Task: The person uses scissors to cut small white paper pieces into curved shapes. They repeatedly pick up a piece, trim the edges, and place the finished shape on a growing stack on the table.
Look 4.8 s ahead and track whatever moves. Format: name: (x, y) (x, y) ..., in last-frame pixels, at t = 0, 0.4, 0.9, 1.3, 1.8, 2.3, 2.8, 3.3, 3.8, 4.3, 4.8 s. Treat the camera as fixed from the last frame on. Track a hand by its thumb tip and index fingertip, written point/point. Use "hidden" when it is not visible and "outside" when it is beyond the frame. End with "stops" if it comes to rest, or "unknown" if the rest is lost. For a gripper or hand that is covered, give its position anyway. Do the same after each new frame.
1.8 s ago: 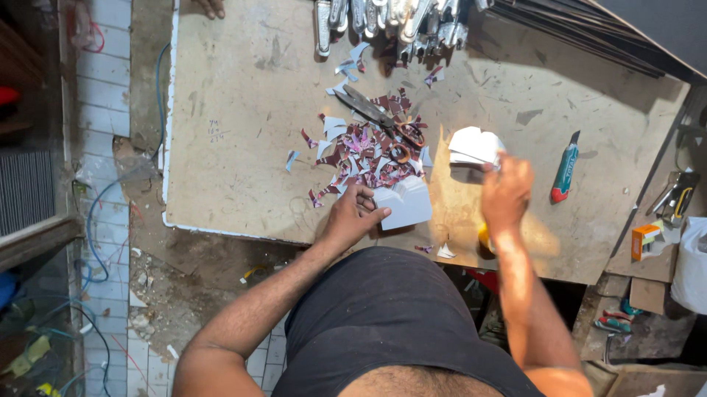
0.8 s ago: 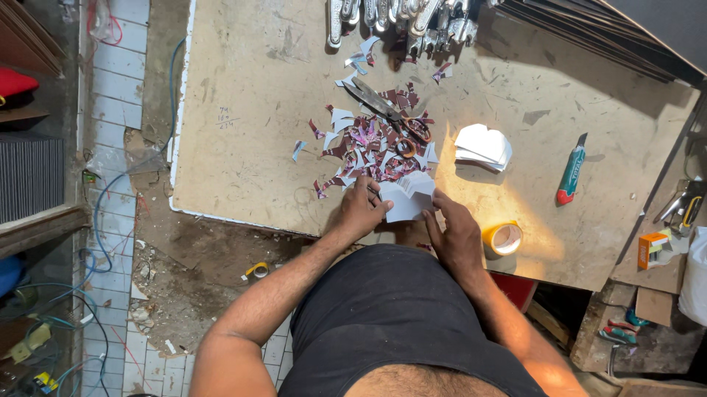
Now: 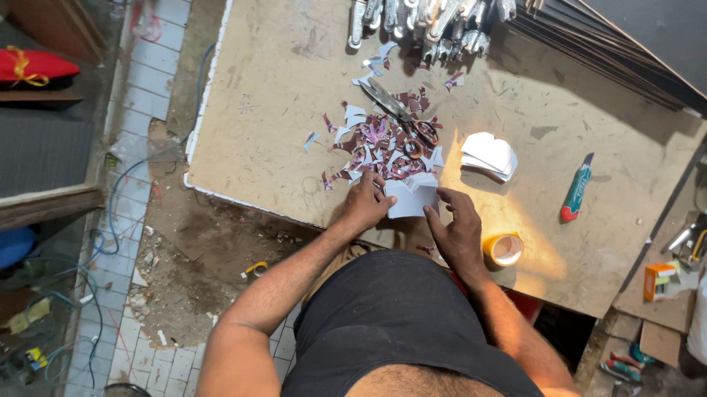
white paper piece: (412, 196) (410, 197) (421, 188) (423, 187) (419, 186) (404, 189) (403, 191) (413, 213) (410, 208) (403, 188) (417, 250)
left hand: (393, 199)/(379, 183) (391, 197)/(377, 180) (403, 187)/(390, 171) (408, 186)/(393, 167) (401, 184)/(388, 167) (386, 189)/(376, 170) (389, 194)/(390, 183) (396, 207)/(395, 187) (393, 205)/(389, 183) (381, 195)/(372, 173) (401, 247)/(406, 226)
right hand: (426, 209)/(438, 189) (424, 208)/(435, 187) (429, 207)/(443, 188) (425, 206)/(441, 186) (428, 200)/(443, 179) (423, 191)/(429, 171) (416, 199)/(414, 185) (440, 225)/(424, 206) (438, 214)/(426, 206) (434, 204)/(441, 173) (436, 250)/(428, 224)

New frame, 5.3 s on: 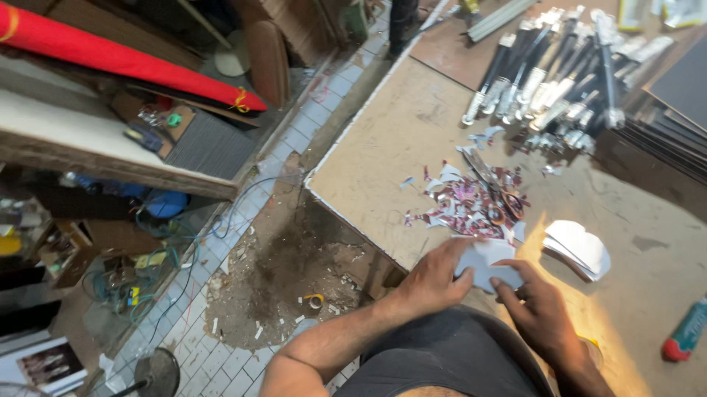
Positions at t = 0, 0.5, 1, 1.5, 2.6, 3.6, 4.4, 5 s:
large metal scissors: (494, 190) (494, 190) (481, 177) (514, 210) (507, 263) (491, 268) (530, 233) (498, 246)
white paper piece: (487, 265) (419, 213) (414, 237) (430, 243) (489, 235) (465, 243) (472, 237) (478, 196)
left hand: (470, 272)/(480, 241) (416, 209)/(421, 201) (414, 222)/(422, 224) (435, 228)/(444, 229) (494, 222)/(497, 222) (483, 237)/(492, 244) (475, 246)/(483, 250) (491, 208)/(493, 213)
right hand: (492, 283)/(496, 265) (461, 214)/(452, 212) (487, 201)/(496, 195) (491, 250)/(491, 248) (467, 295)/(471, 271) (471, 300)/(487, 306) (489, 268)/(497, 269) (461, 281)/(478, 246)

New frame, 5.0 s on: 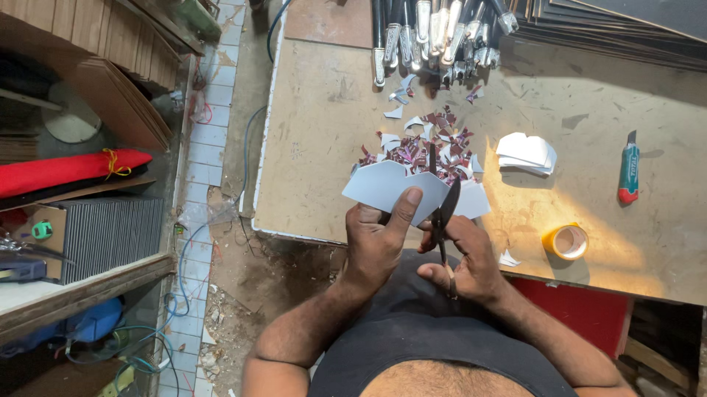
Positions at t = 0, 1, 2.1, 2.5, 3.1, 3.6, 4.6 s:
large metal scissors: (440, 224) (451, 225) (488, 215) stops
white paper piece: (397, 191) (401, 191) (413, 192) (482, 161) (498, 152) stops
white paper piece: (472, 201) (472, 201) (472, 201) (472, 201) (432, 200) (431, 202) (435, 206)
left hand: (415, 195)/(420, 196) (419, 199)/(425, 202) (413, 200)/(419, 201) (452, 201)/(441, 186) (407, 211)/(391, 201) (407, 211)/(392, 200) (420, 210)/(421, 199)
right hand: (419, 274)/(423, 226) (440, 259)/(446, 251) (489, 243)/(499, 236) (501, 171)/(502, 156) (446, 210)/(451, 188) (448, 208)/(452, 189) (439, 208)/(437, 193)

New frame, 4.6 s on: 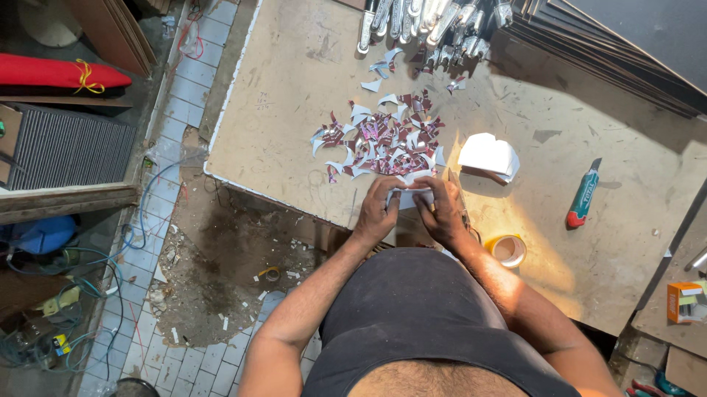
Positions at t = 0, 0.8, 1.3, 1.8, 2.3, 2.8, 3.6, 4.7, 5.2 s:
large metal scissors: (464, 215) (465, 218) (466, 219) (473, 222) (460, 235) (457, 235) (455, 244) (476, 191) (452, 222)
white paper piece: (410, 193) (441, 166) (404, 170) (432, 203) (448, 216) (441, 219) (423, 243) (414, 215) (409, 175)
left hand: (399, 197)/(402, 186) (426, 164)/(430, 157) (386, 167)/(389, 162) (417, 190)/(428, 184) (434, 204)/(435, 196) (430, 209)/(430, 208) (426, 226)/(434, 230) (418, 230)/(424, 225) (418, 187)/(421, 181)
right hand: (417, 198)/(419, 183) (435, 190)/(440, 177) (460, 244)/(471, 240) (458, 260)/(464, 253) (432, 276)/(434, 243) (432, 277)/(430, 244) (450, 277)/(457, 275) (443, 242)/(442, 233) (434, 278)/(430, 233)

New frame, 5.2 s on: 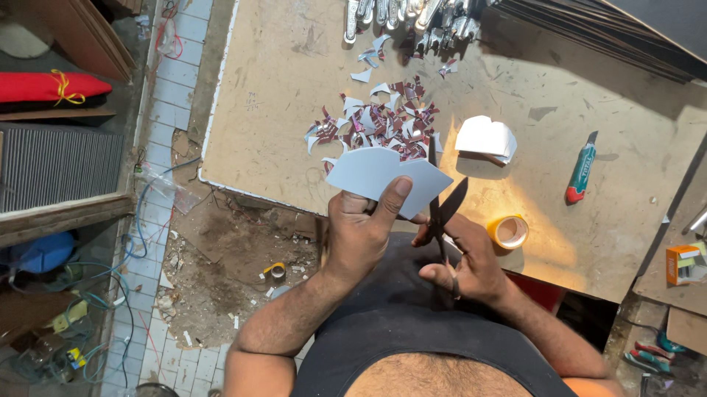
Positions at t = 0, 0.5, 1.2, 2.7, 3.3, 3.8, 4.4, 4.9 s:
large metal scissors: (439, 224) (437, 219) (420, 207) (475, 191) stops
white paper piece: (389, 180) (401, 182) (382, 175) (443, 145) (491, 122) stops
left hand: (402, 188)/(407, 180) (413, 191)/(415, 178) (389, 179)/(399, 169) (451, 155)/(449, 148) (388, 177)/(374, 162) (394, 178)/(383, 162) stops
right hand: (426, 278)/(421, 230) (412, 258)/(420, 224) (414, 243)/(425, 244) (461, 165)/(466, 154) (419, 176)/(432, 160) (424, 181)/(439, 165) (423, 172)/(438, 159) (424, 179)/(434, 159)

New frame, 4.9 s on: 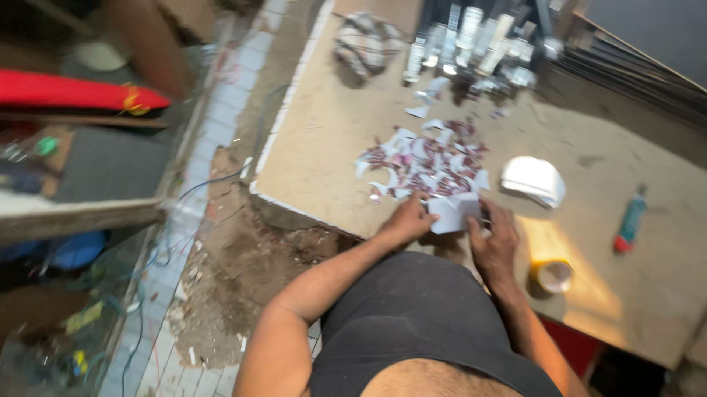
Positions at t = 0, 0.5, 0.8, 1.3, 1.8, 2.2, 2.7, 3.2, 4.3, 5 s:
large metal scissors: (548, 235) (548, 235) (548, 235) (548, 235) (548, 235) (526, 249) (539, 242) (616, 205) (568, 224) (545, 237)
white paper piece: (454, 213) (460, 210) (461, 211) (475, 199) (463, 175) (437, 183) (445, 193) (476, 245) (487, 224) (466, 237)
left hand: (437, 217)/(426, 199) (441, 213)/(452, 192) (443, 215)/(458, 202) (470, 201)/(471, 169) (466, 167)/(467, 167) (440, 171)/(444, 170) (450, 177)/(458, 177) (497, 232)/(496, 233) (495, 205)/(492, 209) (483, 214)/(481, 221)
right hand: (470, 220)/(481, 202) (478, 221)/(487, 209) (466, 225)/(468, 211) (482, 216)/(489, 206) (490, 224)/(501, 213) (492, 277)/(509, 274) (502, 277)/(499, 270) (505, 239)/(507, 229) (462, 276)/(467, 260) (478, 281)/(473, 261)

